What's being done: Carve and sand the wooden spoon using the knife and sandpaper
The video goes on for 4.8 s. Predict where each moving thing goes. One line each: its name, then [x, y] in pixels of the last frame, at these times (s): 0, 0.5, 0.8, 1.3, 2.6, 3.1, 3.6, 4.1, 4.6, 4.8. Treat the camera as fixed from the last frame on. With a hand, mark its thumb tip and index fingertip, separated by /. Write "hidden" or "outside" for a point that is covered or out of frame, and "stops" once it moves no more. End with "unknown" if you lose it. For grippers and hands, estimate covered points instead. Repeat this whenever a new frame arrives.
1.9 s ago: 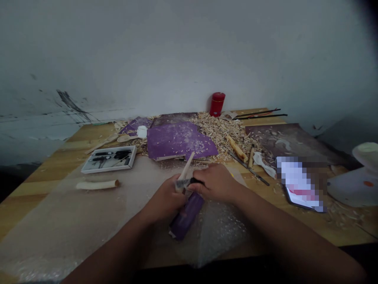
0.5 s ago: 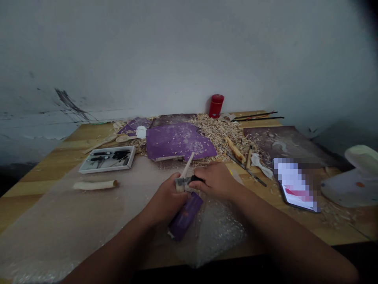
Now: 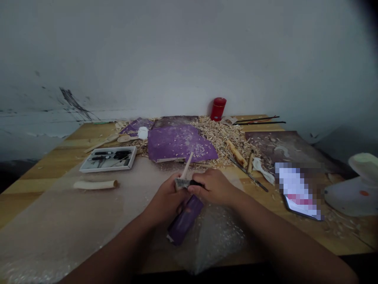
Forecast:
partly carved wooden spoon: [184, 174] [182, 172] [184, 171] [185, 169] [181, 195] [181, 154] [187, 164] stops
black-handled carving knife: [191, 182] [217, 155] [192, 180] [195, 178] [206, 162] [212, 153] [195, 171] [197, 170] [195, 172] [194, 173]
purple sandpaper roll: [184, 220] [184, 220] [184, 220] [184, 220] [183, 207] [150, 162] stops
left hand: [191, 189]/[189, 186] [188, 190]/[189, 182] [188, 186]/[188, 184] [188, 187]/[187, 186] [178, 212]/[175, 206] [185, 165]/[181, 165] [191, 176]/[186, 177] [187, 177]/[184, 180] [186, 175]/[185, 178] [188, 178]/[187, 176]
right hand: [188, 190]/[195, 188] [213, 160]/[216, 166] [188, 186]/[196, 184] [193, 182]/[200, 182] [203, 167]/[205, 165] [210, 160]/[207, 152] [196, 176]/[195, 174] [196, 173]/[202, 173] [194, 177]/[199, 180] [194, 178]/[199, 181]

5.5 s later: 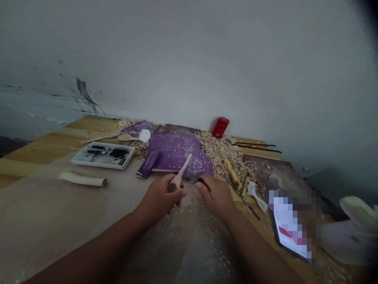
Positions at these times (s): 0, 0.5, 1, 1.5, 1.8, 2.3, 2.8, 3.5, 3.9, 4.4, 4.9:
partly carved wooden spoon: [180, 174] [182, 177] [186, 178] [184, 177] [185, 179] [187, 178] [184, 177] [184, 175] [184, 179] [188, 185] [185, 177]
black-handled carving knife: [200, 180] [222, 165] [195, 185] [191, 186] [204, 173] [192, 186] [208, 175] [190, 186] [229, 161] [214, 166] [189, 189]
left hand: [186, 190]/[183, 188] [188, 193]/[182, 195] [188, 195]/[185, 197] [187, 193]/[182, 195] [189, 196]/[184, 198] [189, 194]/[185, 200] [187, 195]/[179, 206] [189, 194]/[185, 195] [187, 198]/[185, 199] [189, 204]/[187, 206] [186, 200]/[186, 194]
right hand: [199, 182]/[201, 185] [216, 170]/[217, 172] [192, 190]/[198, 189] [189, 192]/[194, 194] [206, 177]/[211, 179] [189, 191]/[192, 193] [207, 178]/[205, 180] [190, 191]/[194, 195] [223, 166]/[222, 169] [212, 171]/[212, 174] [187, 195]/[191, 196]

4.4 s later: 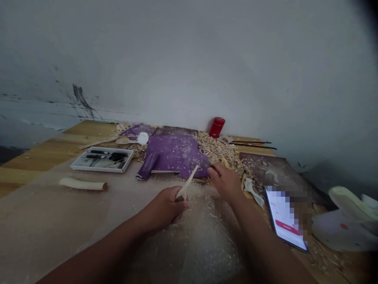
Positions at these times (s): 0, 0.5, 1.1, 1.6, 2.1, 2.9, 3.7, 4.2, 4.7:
partly carved wooden spoon: [187, 185] [183, 177] [183, 185] [185, 188] [184, 181] [182, 181] [183, 180] [184, 183] [181, 183]
black-handled carving knife: [211, 166] [188, 189] [207, 173] [204, 173] [188, 186] [188, 188] [191, 187] [216, 165] [195, 180]
left hand: [188, 203]/[186, 204] [185, 199]/[185, 193] [183, 199]/[190, 201] [184, 205]/[188, 208] [185, 200]/[186, 207] [190, 198]/[185, 196] [186, 202]/[182, 198] [188, 205]/[183, 202] [185, 215]/[177, 211]
right hand: [209, 170]/[210, 173] [186, 194]/[190, 195] [206, 178]/[206, 181] [203, 178]/[205, 180] [191, 188]/[195, 187] [187, 193]/[189, 191] [188, 192]/[193, 191] [214, 168]/[212, 171] [194, 184]/[196, 187]

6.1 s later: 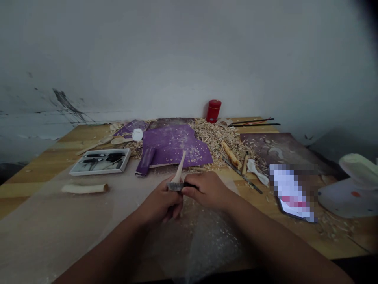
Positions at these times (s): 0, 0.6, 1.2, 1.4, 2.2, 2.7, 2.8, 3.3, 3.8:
black-handled carving knife: [184, 185] [207, 155] [189, 177] [190, 172] [189, 175] [186, 175] [186, 177] [216, 146] [188, 174]
left hand: [181, 201]/[184, 196] [186, 198]/[184, 191] [185, 190]/[182, 198] [184, 188]/[182, 195] [184, 189]/[181, 194] [184, 187]/[181, 194] [184, 186]/[182, 193] [183, 191]/[181, 194] [182, 188]/[182, 190]
right hand: [182, 191]/[187, 190] [203, 159]/[207, 162] [187, 181]/[193, 181] [187, 179]/[195, 176] [187, 180]/[193, 177] [185, 181]/[191, 181] [183, 183]/[189, 182] [212, 154]/[217, 157] [184, 180]/[192, 179]

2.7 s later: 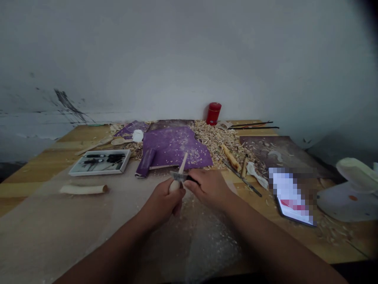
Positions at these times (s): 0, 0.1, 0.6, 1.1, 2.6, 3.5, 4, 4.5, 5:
black-handled carving knife: [187, 177] [186, 179] [217, 149] [188, 176] [200, 165] [210, 157] [187, 183] [184, 185] [225, 151]
left hand: [184, 189]/[182, 196] [184, 188]/[182, 195] [184, 193]/[181, 196] [182, 190]/[182, 192] [190, 192]/[187, 188] [185, 193]/[183, 188] [185, 195]/[187, 184] [185, 198]/[186, 191] [182, 201]/[176, 196]
right hand: [185, 183]/[191, 183] [183, 185]/[189, 184] [212, 156]/[217, 159] [185, 182]/[192, 181] [200, 170]/[203, 173] [204, 162]/[208, 165] [186, 188]/[190, 184] [184, 190]/[187, 191] [217, 155]/[218, 160]

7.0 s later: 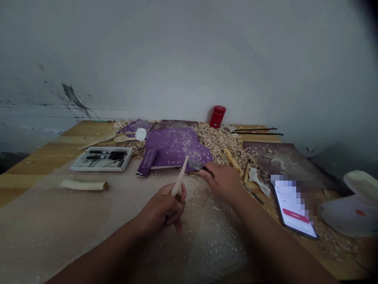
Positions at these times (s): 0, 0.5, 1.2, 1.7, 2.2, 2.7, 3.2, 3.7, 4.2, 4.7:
partly carved wooden spoon: [180, 179] [182, 176] [184, 177] [184, 176] [183, 182] [185, 178] [181, 177] [185, 183] [185, 175] [177, 170]
black-handled carving knife: [203, 167] [189, 187] [191, 186] [189, 185] [211, 164] [194, 181] [191, 183] [210, 162] [189, 180] [193, 176]
left hand: [181, 205]/[183, 199] [187, 196]/[184, 202] [186, 198]/[185, 203] [191, 198]/[189, 202] [193, 204]/[188, 202] [194, 205]/[188, 202] [193, 201]/[185, 205] [192, 208]/[185, 207] [190, 194]/[186, 197] [182, 181]/[180, 177]
right hand: [202, 172]/[205, 175] [186, 192]/[190, 195] [188, 190]/[193, 190] [188, 192]/[192, 192] [205, 170]/[209, 172] [193, 186]/[199, 184] [191, 188]/[195, 189] [208, 166]/[213, 168] [188, 187]/[192, 186] [192, 182]/[194, 182]

